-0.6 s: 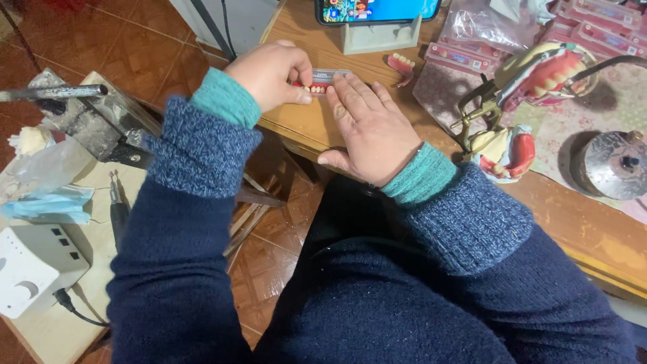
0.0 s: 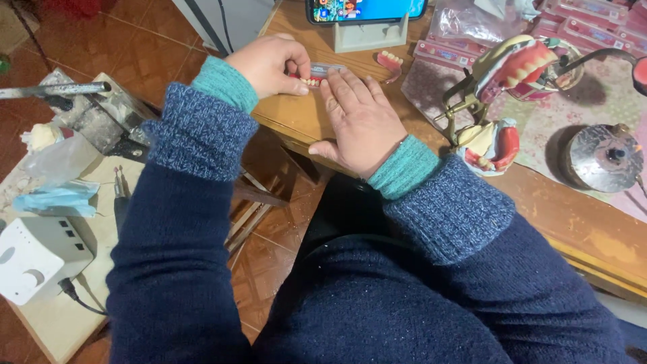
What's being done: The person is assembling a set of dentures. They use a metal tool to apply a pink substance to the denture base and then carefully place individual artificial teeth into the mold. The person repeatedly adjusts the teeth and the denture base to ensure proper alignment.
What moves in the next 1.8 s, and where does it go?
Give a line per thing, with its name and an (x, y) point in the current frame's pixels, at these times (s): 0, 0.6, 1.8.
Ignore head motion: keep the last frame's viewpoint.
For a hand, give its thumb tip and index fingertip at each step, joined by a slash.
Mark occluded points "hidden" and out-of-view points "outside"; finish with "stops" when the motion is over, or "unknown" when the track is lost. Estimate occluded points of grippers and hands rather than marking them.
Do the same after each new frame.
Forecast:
small white artificial tooth: (303, 81) (296, 76) (289, 266)
left hand: (305, 92)/(300, 78) (297, 83)/(285, 73) (280, 279)/(274, 275)
right hand: (312, 153)/(327, 83) (309, 150)/(325, 73) (298, 256)/(296, 267)

